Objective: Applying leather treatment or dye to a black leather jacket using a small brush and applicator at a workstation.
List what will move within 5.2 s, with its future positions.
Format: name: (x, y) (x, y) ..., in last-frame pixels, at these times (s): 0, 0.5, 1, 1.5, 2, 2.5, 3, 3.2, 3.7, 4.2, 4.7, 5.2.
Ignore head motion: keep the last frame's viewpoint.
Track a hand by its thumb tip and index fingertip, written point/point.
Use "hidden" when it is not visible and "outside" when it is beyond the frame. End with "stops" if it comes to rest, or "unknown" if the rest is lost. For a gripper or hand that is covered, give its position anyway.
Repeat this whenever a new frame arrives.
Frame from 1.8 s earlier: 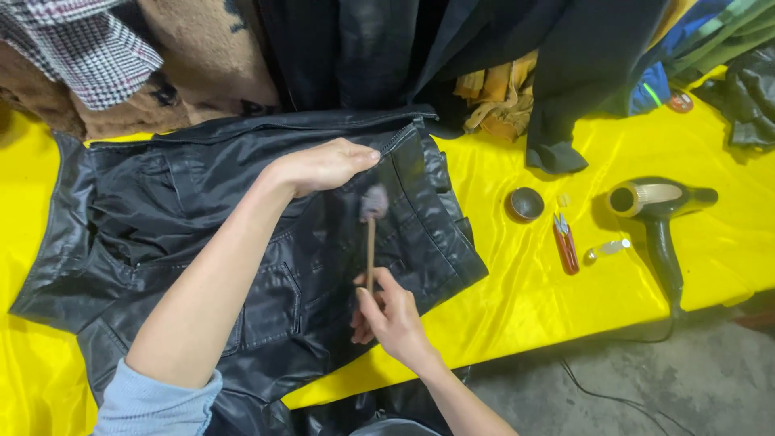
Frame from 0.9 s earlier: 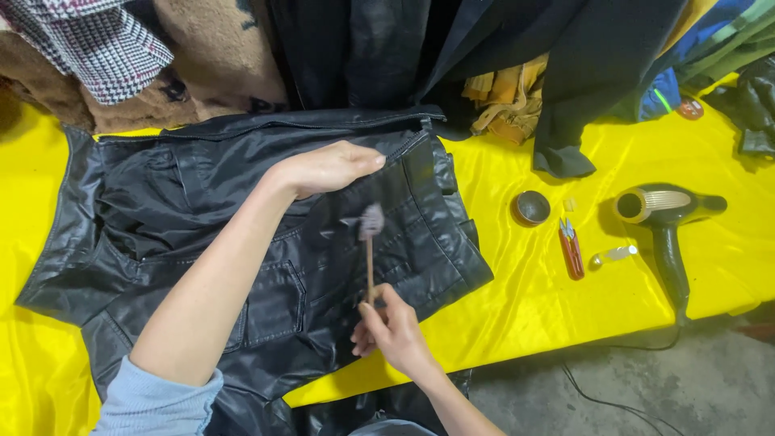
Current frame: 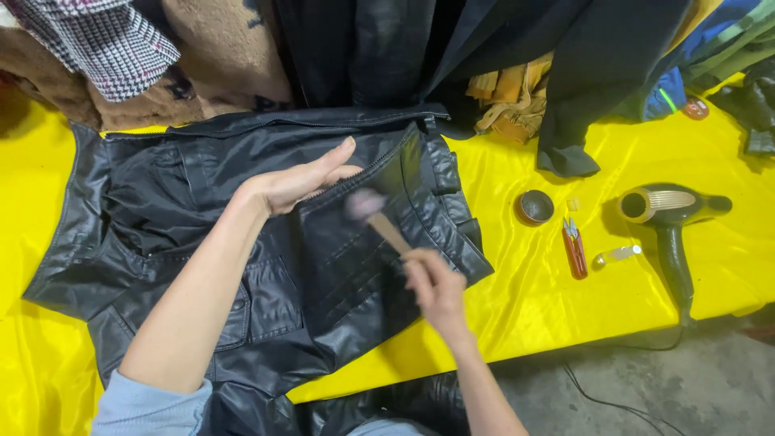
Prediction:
wooden stick applicator with fluffy tip: (390, 234) (438, 211) (390, 234) (422, 224) (428, 222) (376, 259) (429, 221) (380, 239) (371, 234) (413, 223) (383, 225) (417, 217)
left hand: (349, 138)/(357, 172) (347, 141)/(363, 172) (347, 138)/(365, 170) (353, 137)/(362, 166) (363, 146)/(370, 160) (370, 154)/(384, 162) (356, 185)/(358, 175) (343, 178)/(355, 168) (337, 173)/(353, 164) (342, 171)/(356, 161) stops
right hand: (410, 265)/(403, 257) (445, 248)/(443, 238) (404, 265)/(403, 258) (436, 255)/(432, 249) (444, 252)/(434, 255) (408, 271)/(397, 276) (435, 266)/(437, 234) (401, 279)/(393, 249) (396, 276)/(386, 246) (424, 266)/(422, 235) (401, 266)/(397, 238) (428, 258)/(425, 235)

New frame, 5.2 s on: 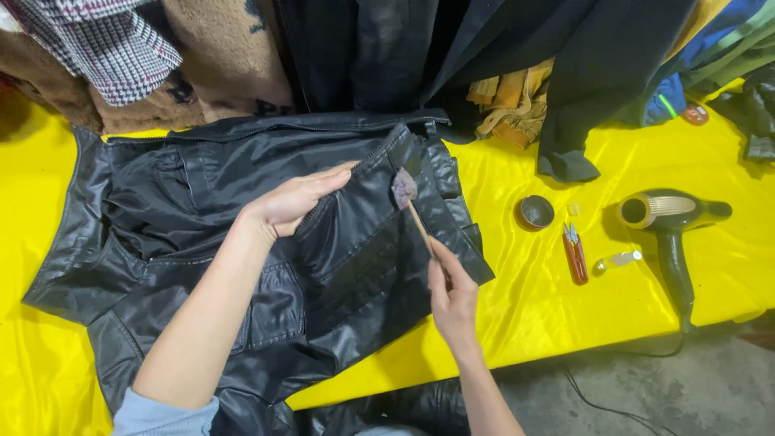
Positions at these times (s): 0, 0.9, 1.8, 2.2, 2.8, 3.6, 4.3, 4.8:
wooden stick applicator with fluffy tip: (419, 223) (402, 247) (399, 226) (443, 186) (434, 184) (394, 226) (413, 207) (403, 200)
black leather jacket: (276, 262) (281, 268) (303, 248) (309, 251) (291, 258) (222, 257) (228, 252) (228, 254)
left hand: (345, 176)/(362, 166) (351, 181)/(363, 167) (361, 152)/(359, 147) (366, 154)/(357, 149) (341, 163)/(340, 152) (321, 170)/(347, 152) (329, 169)/(349, 150) (327, 168)/(349, 150)
right hand: (429, 263)/(427, 240) (426, 287)/(416, 263) (432, 240)/(419, 227) (466, 207)/(457, 192) (460, 208)/(450, 191) (423, 250)/(412, 236) (434, 240)/(427, 225) (419, 240)/(416, 221)

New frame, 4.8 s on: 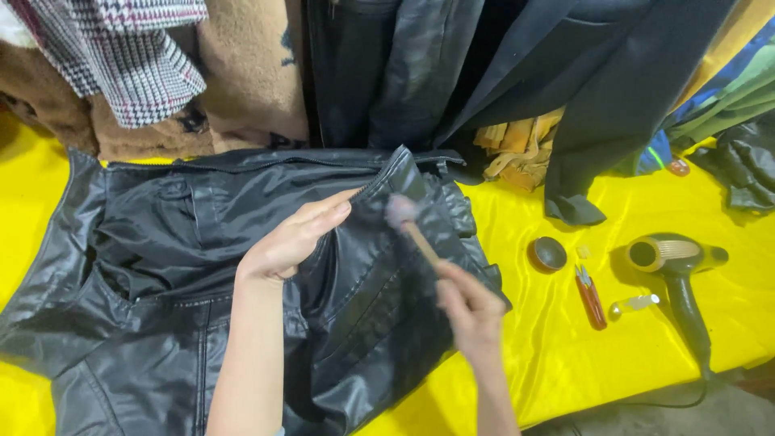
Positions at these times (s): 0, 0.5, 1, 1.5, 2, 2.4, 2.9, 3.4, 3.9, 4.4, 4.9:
wooden stick applicator with fluffy tip: (420, 242) (409, 258) (409, 250) (397, 257) (441, 239) (437, 239) (386, 263) (498, 225) (501, 219) (572, 252) (572, 288)
black leather jacket: (230, 299) (228, 298) (232, 296) (230, 292) (229, 296) (229, 296) (235, 296) (241, 295) stops
left hand: (348, 206)/(367, 188) (348, 204)/(368, 188) (354, 205)/(373, 189) (351, 202)/(367, 186) (351, 198)/(357, 188) (352, 199)/(359, 187) (343, 206)/(358, 196) (375, 214)/(387, 203) (377, 259)/(375, 251) (371, 262)/(367, 257) (368, 261)/(366, 251)
right hand: (437, 286)/(433, 265) (440, 292)/(430, 276) (427, 287)/(421, 269) (419, 291)/(415, 272) (456, 281)/(455, 257) (455, 282)/(452, 259) (408, 300)/(404, 277) (492, 274)/(491, 254) (500, 254)/(503, 240) (569, 288)/(577, 275) (614, 304)/(642, 298)

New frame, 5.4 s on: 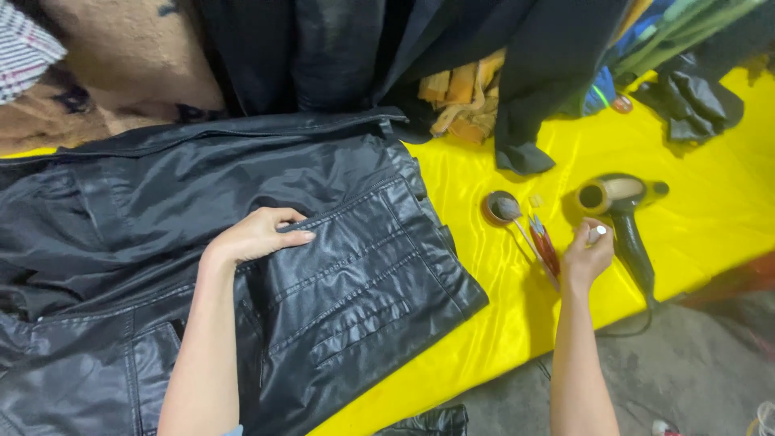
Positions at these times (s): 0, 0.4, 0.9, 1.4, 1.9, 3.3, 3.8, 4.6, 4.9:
wooden stick applicator with fluffy tip: (526, 239) (526, 239) (526, 239) (526, 239) (526, 239) (526, 239) (530, 233) (339, 251) (365, 231)
black leather jacket: (170, 294) (169, 296) (162, 297) (167, 292) (165, 292) (175, 293) (168, 297) (156, 299) (148, 306)
small clear spray bottle with white nozzle: (596, 234) (376, 232) (380, 220) (331, 245) (383, 223) (600, 238) stops
left hand: (313, 238)/(311, 227) (307, 229)/(310, 224) (306, 229)/(307, 222) (305, 229)/(308, 224) (304, 226)/(307, 222) (305, 228)/(308, 226) (300, 225)/(312, 228) (282, 217)/(301, 203) (272, 211)/(295, 199)
right hand: (586, 225)/(586, 223) (363, 233)/(362, 220) (368, 220)/(369, 211) (322, 247)/(317, 240) (373, 223)/(374, 216) (603, 226)/(635, 224) (539, 246)/(545, 247) (368, 277)/(353, 258) (387, 264)/(377, 239)

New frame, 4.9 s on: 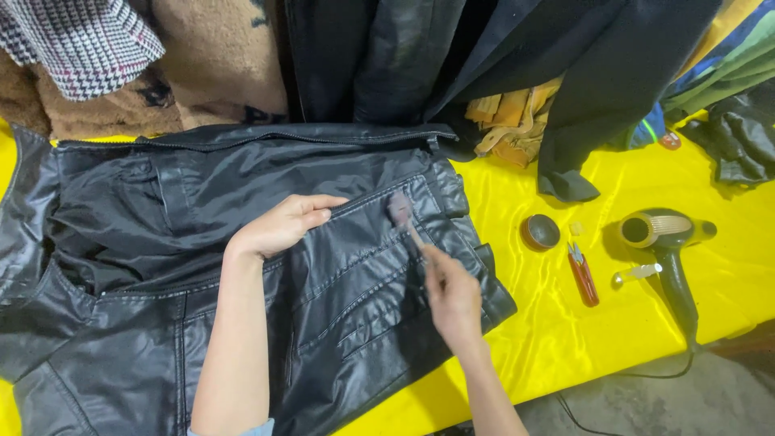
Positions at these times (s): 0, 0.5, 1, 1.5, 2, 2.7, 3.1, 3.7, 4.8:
wooden stick applicator with fluffy tip: (417, 239) (374, 270) (437, 240) (376, 246) (427, 235) (420, 273) (420, 273) (415, 258) (375, 267)
black leather jacket: (214, 287) (217, 285) (216, 285) (220, 285) (217, 292) (234, 295) (234, 295) (227, 284) (219, 285)
left hand: (327, 210)/(348, 201) (326, 209)/(346, 199) (328, 207)/(347, 196) (328, 207)/(350, 197) (328, 209)/(351, 199) (383, 172)/(383, 176) (319, 192)/(320, 188) (314, 226)/(310, 247) (312, 236)/(308, 237)
right hand: (430, 273)/(422, 248) (398, 299)/(387, 285) (449, 269)/(442, 247) (394, 285)/(387, 264) (443, 262)/(440, 246) outside (405, 307)/(400, 275) (426, 278)/(434, 277) (401, 294)/(386, 276)

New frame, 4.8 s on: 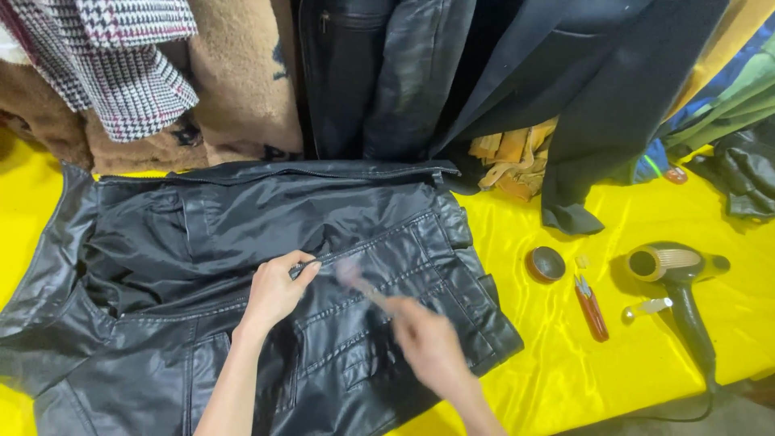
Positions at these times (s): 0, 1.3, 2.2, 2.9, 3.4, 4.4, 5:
wooden stick applicator with fluffy tip: (374, 294) (389, 297) (396, 288) (398, 289) (383, 282) (432, 286) (395, 285)
right hand: (402, 324)/(388, 305) (413, 328)/(394, 295) (426, 318)/(414, 298) (432, 321)/(414, 293) (407, 320)/(393, 287) (455, 327)/(445, 295) (422, 318)/(406, 295)

